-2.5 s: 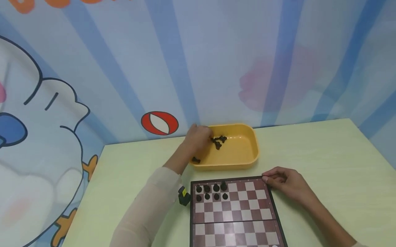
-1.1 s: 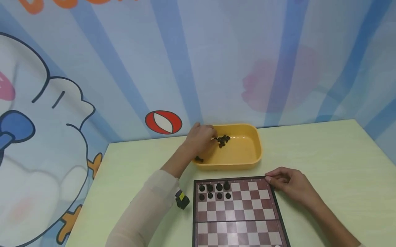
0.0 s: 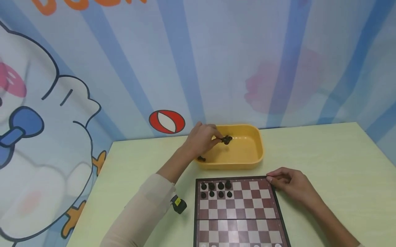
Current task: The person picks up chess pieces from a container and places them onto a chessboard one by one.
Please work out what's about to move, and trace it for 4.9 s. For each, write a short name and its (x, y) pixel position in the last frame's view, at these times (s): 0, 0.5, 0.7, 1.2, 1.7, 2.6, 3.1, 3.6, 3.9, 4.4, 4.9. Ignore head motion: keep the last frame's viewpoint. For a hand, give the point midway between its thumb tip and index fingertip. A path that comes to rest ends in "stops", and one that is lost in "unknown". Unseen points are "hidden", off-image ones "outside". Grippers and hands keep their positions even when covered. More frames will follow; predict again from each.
tall black chess king: (224, 140) (223, 143) (224, 144) (227, 149) (234, 157) (239, 176) (238, 182) (236, 185) stops
left hand: (220, 140) (219, 142) (218, 143) (222, 145) (228, 153) (234, 170) (233, 175) (233, 176) stops

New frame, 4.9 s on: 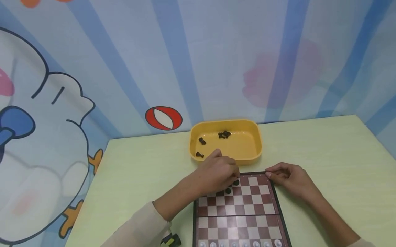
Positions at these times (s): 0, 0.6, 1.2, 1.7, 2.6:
left hand: (234, 174) (235, 175) (233, 172) (222, 153) (205, 147)

